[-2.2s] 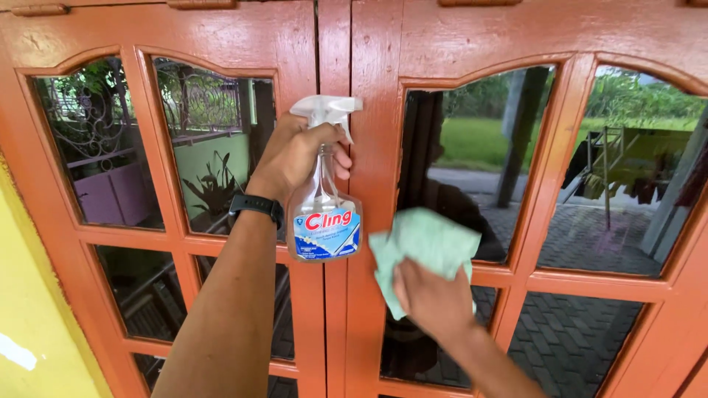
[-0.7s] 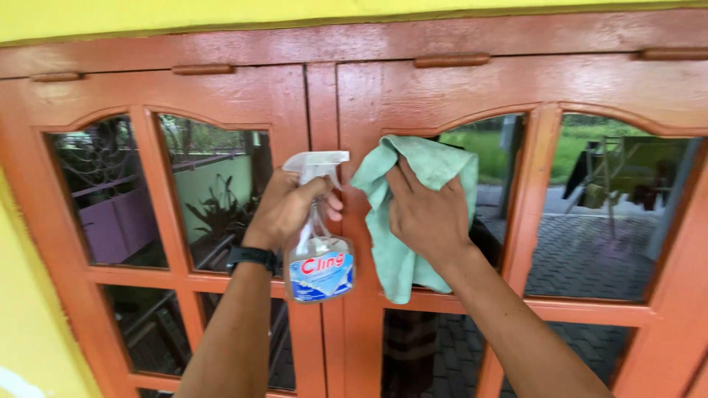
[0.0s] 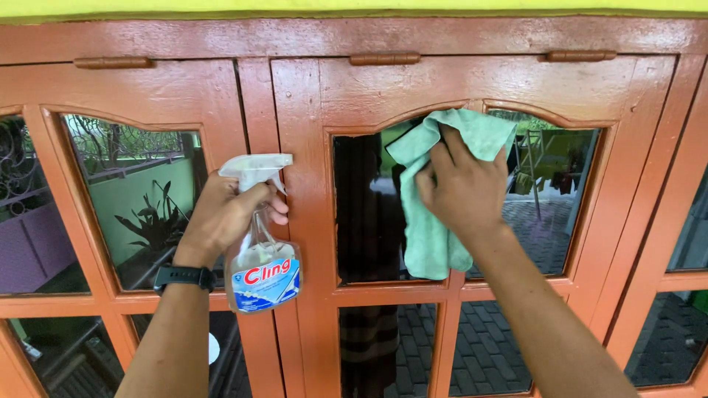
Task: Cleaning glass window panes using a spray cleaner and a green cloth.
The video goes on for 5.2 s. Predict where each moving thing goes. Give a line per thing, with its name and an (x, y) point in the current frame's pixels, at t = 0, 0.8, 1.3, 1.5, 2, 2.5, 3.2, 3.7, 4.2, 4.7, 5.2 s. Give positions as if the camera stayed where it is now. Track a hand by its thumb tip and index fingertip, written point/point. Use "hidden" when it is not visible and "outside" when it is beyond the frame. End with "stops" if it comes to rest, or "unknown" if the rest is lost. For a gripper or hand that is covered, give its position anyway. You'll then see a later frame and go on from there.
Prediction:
clear Cling spray bottle: (261, 248) (263, 246) (262, 246) (258, 246) (258, 247) (252, 252) stops
light green cloth: (448, 186) (422, 186) (410, 189) (405, 258) (432, 190) (386, 241) (359, 130) (353, 266) (348, 240) (395, 201) (442, 196)
left hand: (267, 189)/(279, 186) (270, 190)/(285, 183) (274, 197)/(291, 177) (270, 194)/(287, 177) (274, 191)/(290, 170) (272, 200)/(288, 182) (262, 194)/(282, 179) (252, 197)/(276, 186) (259, 195)/(279, 174) (259, 192)/(275, 180) (260, 194)/(276, 179)
right hand: (432, 164)/(438, 151) (389, 183)/(403, 143) (387, 174)/(419, 140) (382, 253)/(402, 223) (411, 167)/(435, 150) (349, 239)/(374, 242) (309, 123)/(332, 110) (316, 267)/(342, 268) (324, 224)/(335, 222) (388, 183)/(397, 186) (429, 160)/(428, 151)

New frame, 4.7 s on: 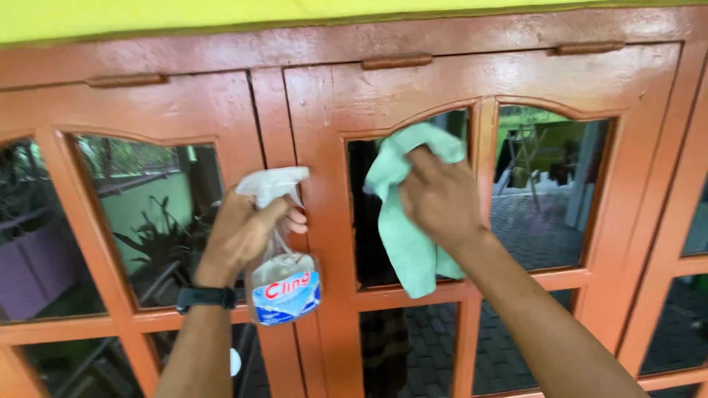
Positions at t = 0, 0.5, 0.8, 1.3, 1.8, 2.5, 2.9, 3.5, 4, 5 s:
clear Cling spray bottle: (281, 258) (278, 262) (277, 259) (282, 260) (279, 261) (277, 262) (274, 262) (269, 262) (264, 267) (276, 264)
light green cloth: (416, 205) (463, 197) (450, 270) (444, 154) (429, 213) (450, 135) (394, 297) (367, 141) (386, 325) (459, 195)
right hand: (408, 187)/(417, 190) (448, 163)/(448, 155) (429, 247)/(442, 239) (397, 131)/(425, 132) (393, 190)/(407, 186) (405, 126)/(431, 126) (367, 324)/(378, 308) (334, 138)/(355, 112) (354, 345)/(364, 319) (443, 169)/(452, 161)

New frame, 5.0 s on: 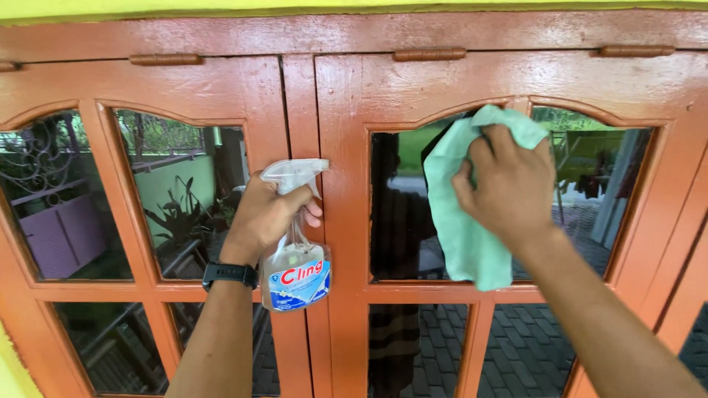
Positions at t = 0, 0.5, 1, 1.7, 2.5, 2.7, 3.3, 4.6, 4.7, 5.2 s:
clear Cling spray bottle: (295, 245) (299, 243) (294, 245) (292, 248) (305, 260) (303, 273) (304, 284) (406, 247) (422, 231) (438, 273)
light green cloth: (479, 190) (460, 316) (452, 140) (406, 197) (382, 275) (394, 298) (438, 180) (443, 284) (439, 285) (450, 300)
left hand: (308, 193)/(325, 170) (310, 191)/(325, 170) (307, 189)/(321, 168) (301, 192)/(312, 173) (314, 209)/(321, 201) (311, 228)/(321, 222) (313, 239)/(325, 217) (436, 182)/(414, 163) (448, 166)/(423, 172) (451, 234)/(423, 238)
right hand: (465, 163)/(475, 155) (453, 302)/(465, 293) (394, 134)/(426, 84) (371, 194)/(401, 185) (353, 276)/(360, 253) (390, 302)/(386, 288) (414, 170)/(426, 168) (424, 296)/(430, 280) (419, 301)/(424, 283) (435, 333)/(432, 309)

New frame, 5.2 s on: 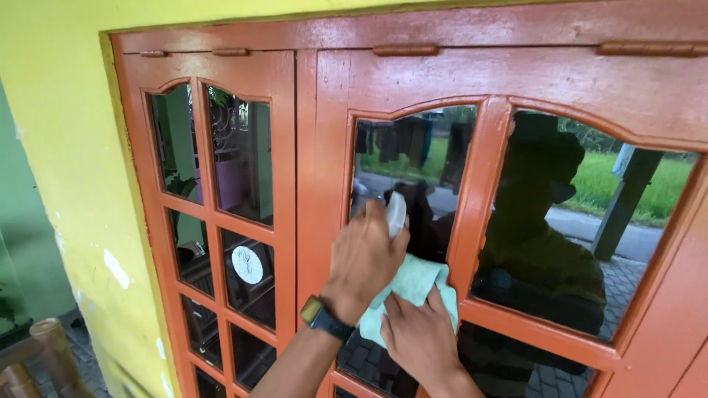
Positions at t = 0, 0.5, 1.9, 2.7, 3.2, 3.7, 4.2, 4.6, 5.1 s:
clear Cling spray bottle: (382, 254) (323, 246) (295, 222) (303, 219) (297, 217) (304, 214) (302, 215) (303, 217) (293, 215)
light green cloth: (412, 296) (401, 194) (372, 187) (425, 292) (442, 130) (358, 279) (377, 165) (362, 297) (441, 148)
left hand: (404, 226)/(379, 221) (344, 210)/(338, 195) (317, 185)/(318, 164) (326, 183)/(337, 167) (309, 185)/(333, 163) (321, 180)/(335, 174) (317, 182)/(334, 176) (320, 184)/(332, 179) (312, 182)/(336, 167)
right hand: (382, 315)/(393, 297) (368, 193)/(388, 178) (362, 172)/(369, 150) (418, 282)/(423, 264) (397, 123)/(424, 94) (357, 287)/(365, 268) (357, 160)/(381, 137) (340, 296)/(354, 279) (408, 132)/(428, 102)

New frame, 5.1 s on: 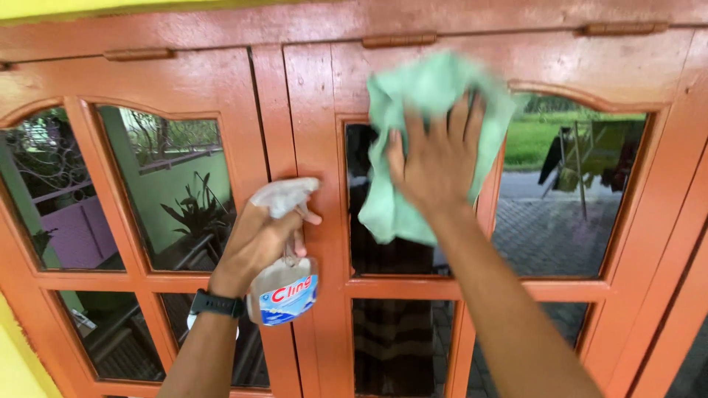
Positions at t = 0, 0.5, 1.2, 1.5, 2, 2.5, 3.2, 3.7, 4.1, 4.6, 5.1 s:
clear Cling spray bottle: (283, 261) (313, 198) (298, 258) (278, 230) (275, 235) (289, 240) (289, 236) (290, 236) (290, 237) (288, 236) (295, 237)
light green cloth: (435, 144) (403, 264) (400, 155) (369, 247) (372, 207) (379, 216) (462, 196) (446, 252) (431, 153) (403, 265) (441, 165)
left hand: (297, 214)/(315, 187) (382, 183)/(386, 171) (331, 223)/(314, 194) (299, 177)/(305, 154) (306, 199)/(311, 180) (304, 205)/(309, 197) (301, 200)/(305, 193) (299, 199)/(304, 192) (295, 203)/(306, 188) (299, 202)/(304, 194) (306, 203)/(312, 192)
right hand: (394, 132)/(410, 96) (382, 270)/(397, 267) (363, 164)/(375, 114) (343, 248)/(354, 220) (343, 189)/(356, 176) (361, 209)/(368, 199) (451, 178)/(460, 147) (427, 247)/(451, 230) (391, 139)/(420, 129) (387, 272)/(408, 242) (410, 169)/(429, 130)

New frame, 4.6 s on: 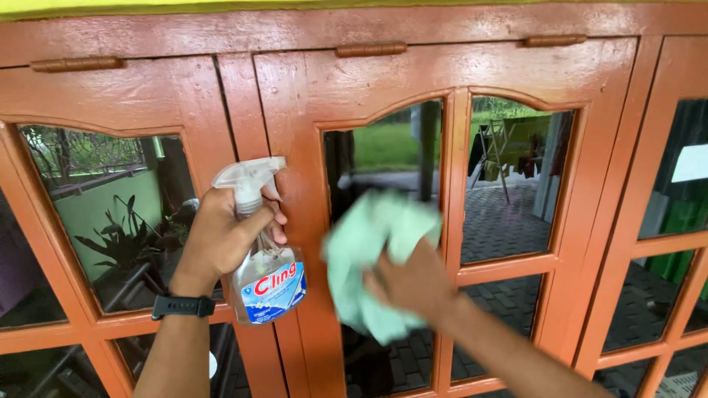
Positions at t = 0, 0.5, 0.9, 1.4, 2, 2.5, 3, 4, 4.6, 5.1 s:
clear Cling spray bottle: (263, 250) (270, 249) (266, 246) (264, 248) (256, 255) (254, 247) (253, 252) stops
light green cloth: (382, 263) (406, 162) (403, 286) (438, 124) (359, 318) (376, 161) (312, 202) (341, 206) (379, 214) (354, 198)
left hand: (270, 212)/(275, 203) (278, 213)/(283, 200) (273, 211)/(279, 199) (277, 209)/(280, 201) (268, 212)/(269, 209) (265, 207)/(268, 203) (264, 212)/(272, 198) (258, 204)/(263, 197) stops
right hand: (367, 272)/(383, 240) (378, 168)/(391, 129) (393, 302)/(396, 276) (399, 139)/(406, 107) (373, 326)/(365, 306) (309, 192)/(322, 166) (258, 217)/(272, 213) (318, 216)/(322, 170) (353, 211)/(359, 208) (323, 185)/(331, 179)

